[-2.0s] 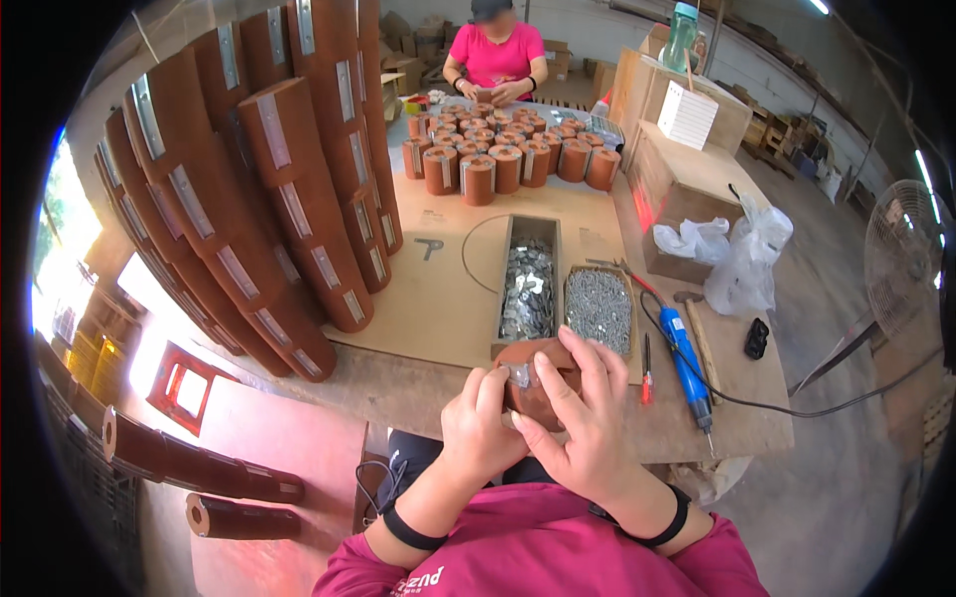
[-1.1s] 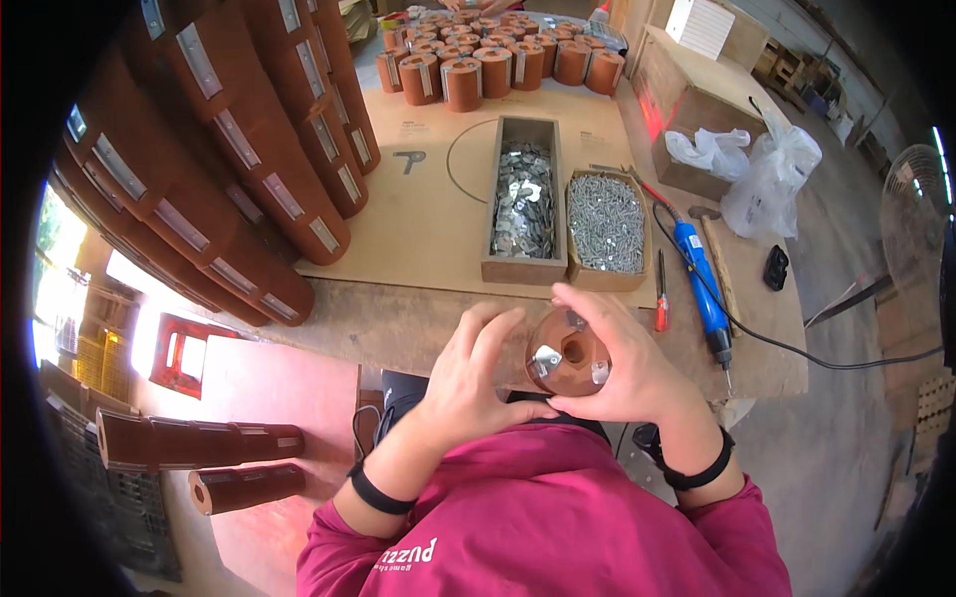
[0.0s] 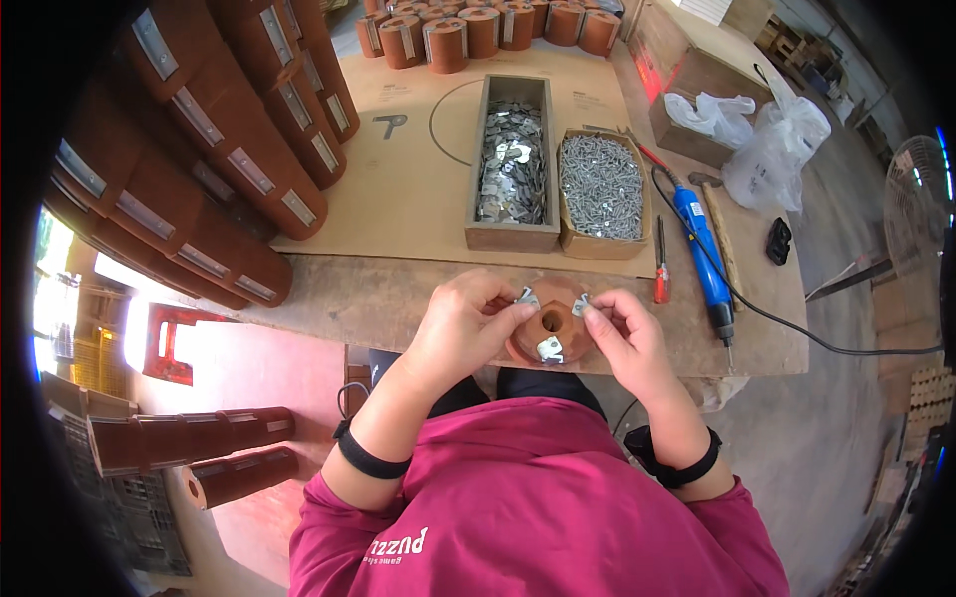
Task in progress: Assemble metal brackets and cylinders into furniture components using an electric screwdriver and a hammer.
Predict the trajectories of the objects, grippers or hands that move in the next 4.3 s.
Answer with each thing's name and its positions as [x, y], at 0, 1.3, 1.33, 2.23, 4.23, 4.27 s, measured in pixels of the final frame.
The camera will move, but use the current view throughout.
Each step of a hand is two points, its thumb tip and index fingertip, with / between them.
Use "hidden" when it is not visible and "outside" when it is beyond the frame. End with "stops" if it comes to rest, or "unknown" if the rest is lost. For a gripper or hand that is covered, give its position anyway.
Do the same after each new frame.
small red-handled screwdriver: [660, 272] [660, 272] [660, 272] [665, 276] [622, 308] [621, 308]
left hand: [524, 311]/[513, 301] [533, 308]/[513, 305] [534, 309]/[512, 306] [569, 371]/[578, 327] [554, 356]/[555, 326] [554, 356]/[555, 326]

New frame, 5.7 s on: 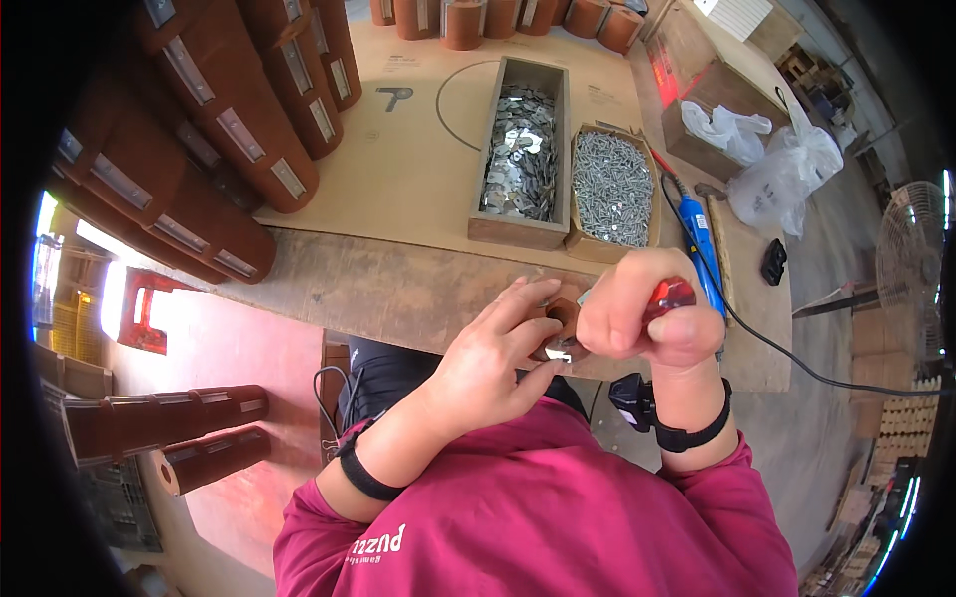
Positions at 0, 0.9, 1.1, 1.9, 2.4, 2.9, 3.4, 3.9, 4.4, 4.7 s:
brown cylinder with metal brackets: [560, 318] [552, 315] [549, 317] [541, 318] [547, 318] [556, 311] [600, 42] [576, 35] [576, 21] [576, 21]
left hand: [551, 363]/[560, 329] [544, 358]/[548, 329] [541, 359]/[548, 332] [547, 368]/[533, 335] [543, 364]/[541, 359] [433, 296]/[427, 277] [404, 287]/[382, 262] [401, 298]/[385, 273] [397, 291]/[381, 266] [402, 279]/[378, 251]
right hand: [642, 355]/[624, 347] [643, 296]/[650, 290] [625, 307]/[633, 295] [622, 302]/[634, 292] [594, 348]/[615, 293] [570, 353]/[572, 245] [593, 52]/[617, 18] [572, 31]/[607, 15] [594, 21]/[615, 1] [633, 127]/[617, 64]

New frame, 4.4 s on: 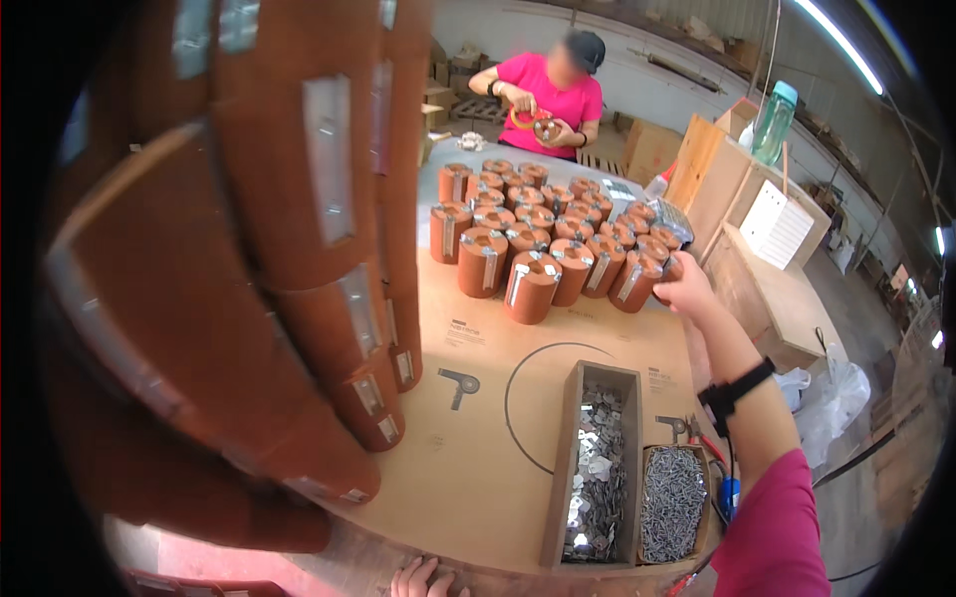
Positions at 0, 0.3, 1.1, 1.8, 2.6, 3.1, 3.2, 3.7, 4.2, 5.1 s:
right hand: [651, 292]/[669, 258] [712, 517]/[709, 448] outside/[559, 592] outside outside outside/[642, 592] outside/[642, 592] outside/[647, 595] outside/[649, 591] [702, 571]/[713, 537]

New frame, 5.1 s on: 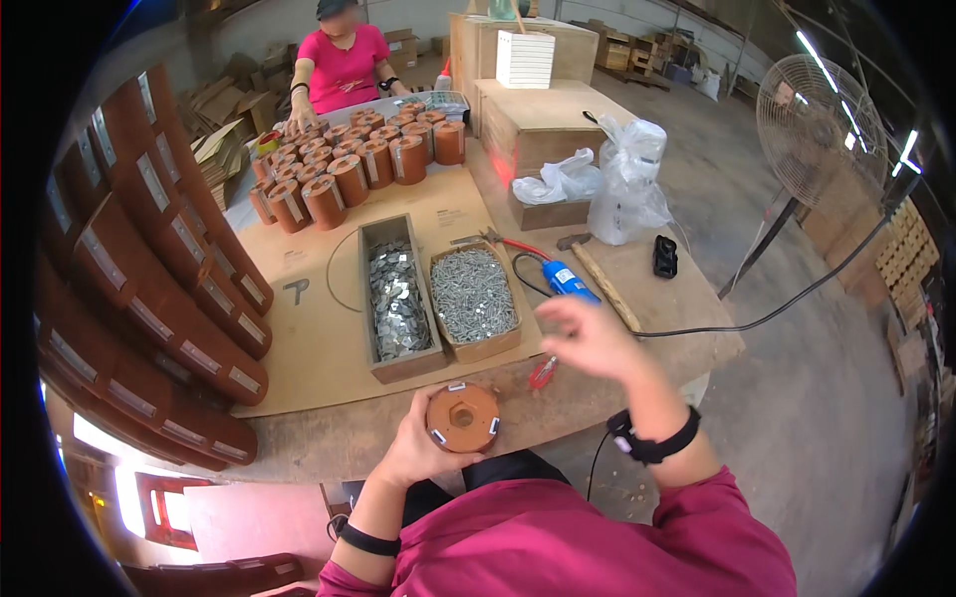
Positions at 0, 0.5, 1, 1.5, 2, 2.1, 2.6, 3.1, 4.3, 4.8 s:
brown cylinder with metal strips: [462, 418] [435, 414] [439, 410] [448, 409] stops
wooden-handled hammer: [599, 278] [602, 261] [637, 243] [482, 406] [490, 380] [463, 412] [472, 415] [478, 406] [482, 384] [474, 405]
left hand: [484, 460]/[450, 386] [474, 433]/[397, 402] [473, 437]/[408, 390] stops
right hand: [548, 349]/[539, 311] [611, 282]/[617, 277] [618, 287]/[620, 260] [514, 451]/[488, 408] [510, 444]/[483, 398] [503, 446]/[472, 405] [507, 451]/[476, 409] [512, 452]/[486, 409] [506, 442]/[478, 393] [509, 444]/[486, 394]

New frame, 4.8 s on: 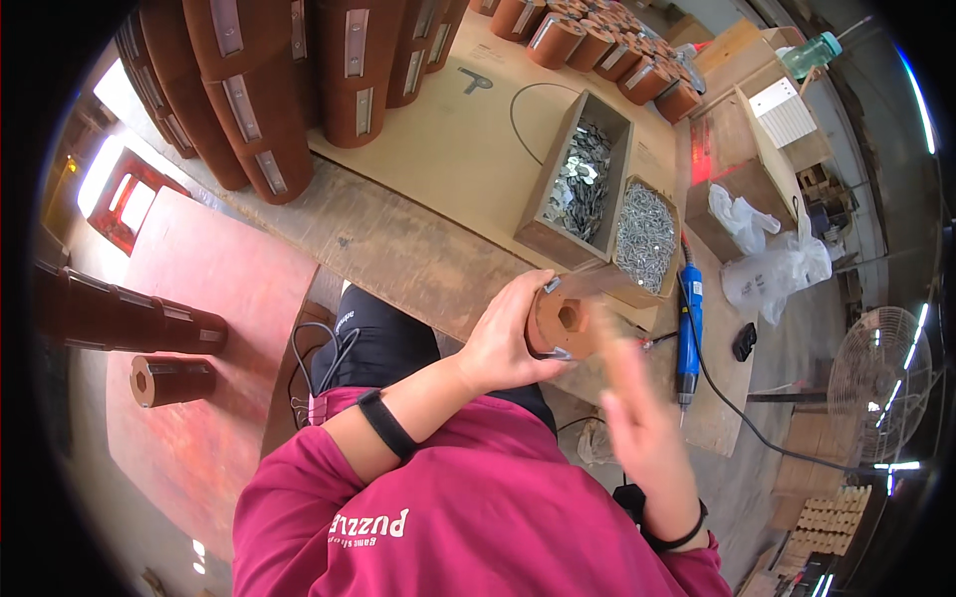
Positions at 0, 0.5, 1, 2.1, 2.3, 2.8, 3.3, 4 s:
brown cylinder with metal strips: [566, 318] [566, 316] [563, 317] [566, 316] [553, 316] [554, 316] [548, 315] [546, 313]
wooden-handled hammer: [611, 339] [783, 357] [724, 353] [743, 344] [743, 312] [706, 290] [714, 301] [717, 319]
left hand: [564, 362]/[552, 274] [564, 361]/[552, 274] [563, 362]/[550, 275] [563, 365]/[553, 279] [545, 361]/[548, 282] [551, 361]/[541, 281] [545, 361]/[528, 279] [547, 364]/[526, 276]
right hand: [621, 399]/[646, 343] [713, 385]/[722, 348] [677, 402]/[699, 350] [722, 362]/[737, 343] [736, 341]/[752, 328] [705, 311]/[710, 302] [691, 332]/[705, 312] [611, 353]/[621, 344]

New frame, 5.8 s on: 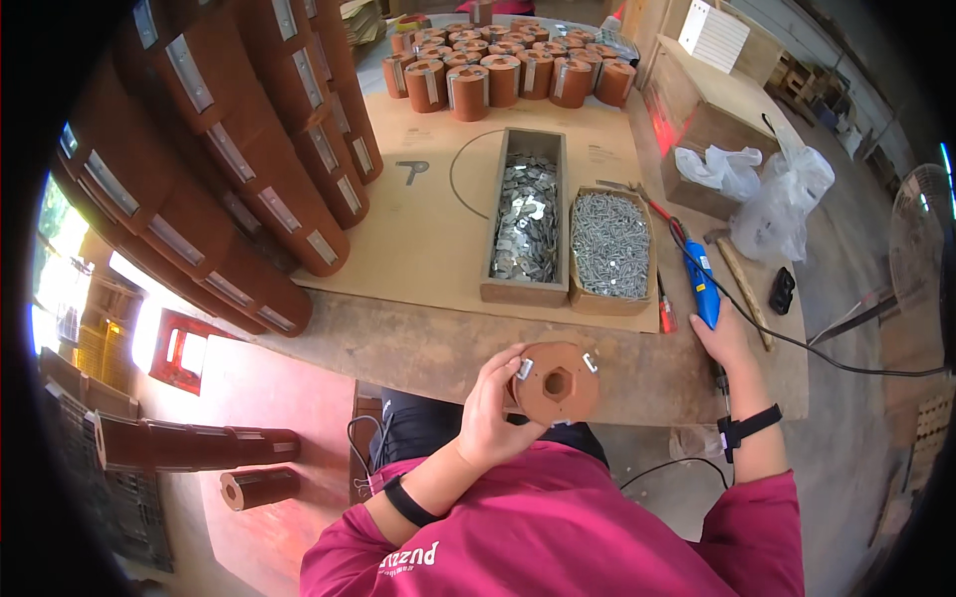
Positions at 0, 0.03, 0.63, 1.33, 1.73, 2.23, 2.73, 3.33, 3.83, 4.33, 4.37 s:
brown cylinder with metal strips: [556, 384] [553, 379] [561, 351] stops
small flat metal bracket: hidden hidden hidden [525, 226] [544, 249] [557, 352] [558, 366] [560, 380] stops
left hand: [551, 414]/[525, 367] [551, 410]/[523, 362] [523, 313]/[504, 265] [516, 249]/[518, 239] [538, 255]/[537, 249] [549, 355]/[561, 338] [553, 379]/[560, 373] [552, 403]/[556, 369] [558, 401]/[556, 373] [560, 399]/[556, 361] [561, 397]/[556, 354]

